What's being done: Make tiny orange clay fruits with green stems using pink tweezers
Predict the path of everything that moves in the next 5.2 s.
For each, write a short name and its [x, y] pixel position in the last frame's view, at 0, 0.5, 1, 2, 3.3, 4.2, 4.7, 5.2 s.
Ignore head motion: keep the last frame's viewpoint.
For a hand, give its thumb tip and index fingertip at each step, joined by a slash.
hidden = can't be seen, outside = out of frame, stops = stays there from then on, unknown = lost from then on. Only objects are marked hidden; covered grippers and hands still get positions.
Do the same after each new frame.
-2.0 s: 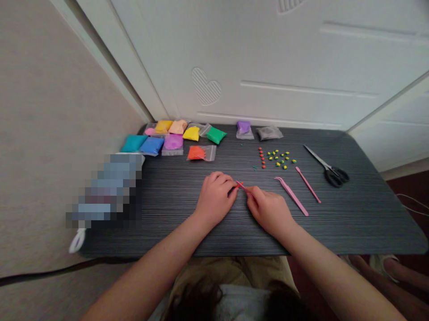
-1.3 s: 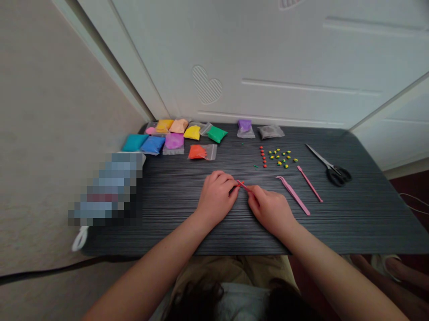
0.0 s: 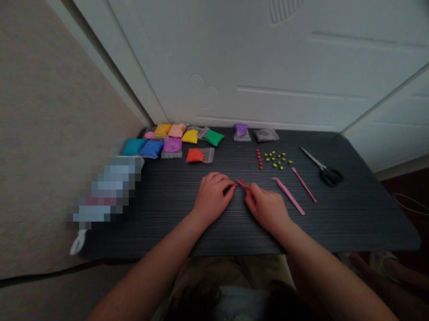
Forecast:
pink plastic clay knife: [244, 187] [250, 185] [250, 185] [251, 188] [258, 185] stops
tiny orange clay ball: [235, 185] [232, 182] [230, 175] [225, 172] hidden hidden hidden hidden
tiny orange clay ball: [242, 182] [242, 182] [242, 182] [242, 182] [242, 182] [242, 182] [242, 182] [246, 172]
left hand: [234, 187]/[235, 187] [230, 184]/[232, 180] [231, 183]/[229, 181] [225, 177]/[226, 170] [228, 152]/[229, 155] [231, 159]/[232, 153] [231, 158]/[229, 157] [226, 152]/[228, 155]
right hand: [249, 194]/[247, 190] [253, 191]/[249, 184] [252, 191]/[249, 188] [253, 188]/[250, 186] [249, 163]/[245, 159] [254, 162]/[249, 157] [249, 167]/[244, 163] [245, 172]/[243, 174]

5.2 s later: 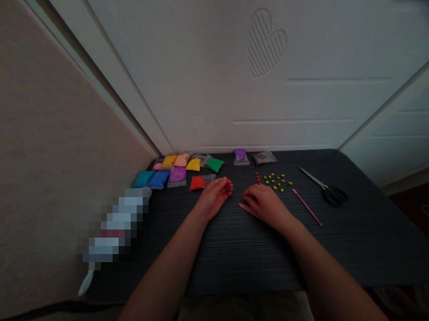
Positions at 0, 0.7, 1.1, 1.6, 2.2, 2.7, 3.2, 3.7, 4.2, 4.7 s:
tiny orange clay ball: [245, 200] [258, 182] hidden hidden hidden [275, 179] [264, 178] [255, 187] hidden hidden
left hand: [227, 180]/[228, 182] [226, 180]/[229, 181] [225, 179]/[229, 181] [226, 180]/[229, 181] [227, 181]/[229, 181] [230, 184]/[234, 182] [231, 185]/[232, 182] [233, 190]/[232, 182] [224, 178]/[225, 187] [222, 177]/[224, 184]
right hand: [246, 198]/[244, 199] [264, 183]/[260, 180] [269, 179]/[268, 183] [272, 179]/[272, 182] [280, 173]/[273, 182] [279, 172]/[272, 182] [267, 179]/[262, 176] [258, 190]/[259, 184] [266, 180]/[266, 186] [266, 180]/[266, 185]

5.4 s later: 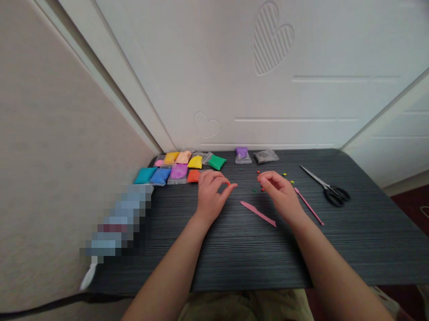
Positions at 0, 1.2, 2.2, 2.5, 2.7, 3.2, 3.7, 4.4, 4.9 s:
tiny orange clay ball: [230, 185] [237, 203] [234, 203] [234, 203] [234, 203] [234, 203] [234, 203] [234, 203] hidden
tiny orange clay ball: [259, 179] hidden [248, 198] stops
left hand: [234, 185]/[230, 185] [232, 203]/[236, 200] [228, 214]/[229, 199] [235, 222]/[233, 202] [240, 219]/[237, 200] [238, 216]/[235, 196] [238, 216]/[234, 196] [233, 213]/[230, 194] [239, 217]/[235, 197]
right hand: [262, 180]/[259, 183] [248, 195]/[245, 189] [253, 188]/[249, 183] stops

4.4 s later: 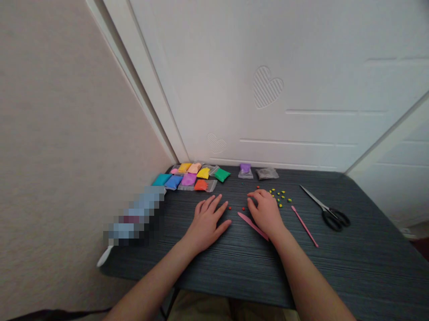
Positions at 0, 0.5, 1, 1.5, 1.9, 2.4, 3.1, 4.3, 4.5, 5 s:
right hand: [250, 200]/[247, 197] [250, 200]/[247, 198] [251, 205]/[244, 206] [246, 209]/[242, 207] [244, 207]/[243, 208] [244, 207]/[244, 207] [242, 212]/[241, 205] [245, 212]/[240, 209] [246, 213]/[242, 208] [243, 214]/[238, 211]

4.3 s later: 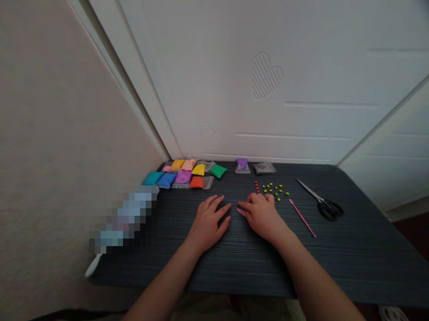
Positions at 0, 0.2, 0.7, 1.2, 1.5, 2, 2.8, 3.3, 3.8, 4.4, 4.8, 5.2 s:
tiny orange clay ball: hidden hidden hidden hidden [230, 204] [230, 204] [229, 182] [232, 189] [233, 192] stops
left hand: [228, 218]/[231, 206] [228, 218]/[230, 206] [229, 219]/[230, 204] [228, 218]/[230, 205] [229, 219]/[232, 207] [226, 213]/[227, 200] [229, 179]/[230, 178] [232, 192]/[233, 190] [233, 200]/[233, 198] stops
right hand: [245, 208]/[239, 205] [246, 209]/[241, 204] [243, 210]/[237, 208] [241, 211]/[236, 204] [241, 211]/[236, 205] [252, 200]/[246, 194] [258, 191]/[253, 188] [264, 187]/[259, 184] [265, 203]/[262, 204] [276, 222]/[270, 216] [272, 210]/[268, 204] [273, 219]/[266, 211]

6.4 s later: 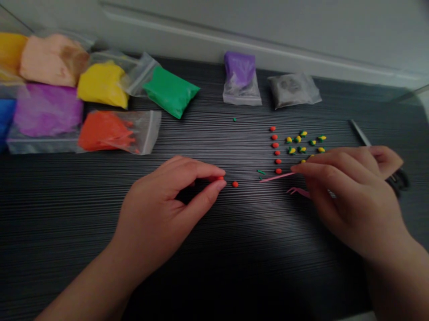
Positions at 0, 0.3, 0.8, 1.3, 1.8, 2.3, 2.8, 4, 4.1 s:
pink plastic clay knife: [287, 175] [286, 174] [286, 175] [295, 178] [294, 178] [293, 179] [291, 181] [286, 187] [289, 184]
tiny green clay stem: [260, 179] [260, 179] [259, 179] [262, 179] [261, 180] [259, 182] [256, 185] [255, 190] [257, 187]
right hand: [308, 183]/[295, 172] [305, 180]/[294, 172] [303, 182]/[294, 173] [309, 185]/[305, 176] [310, 183]/[303, 175] [306, 183]/[302, 176] [305, 186]/[299, 178] [301, 191]/[294, 184] [304, 189]/[297, 181]

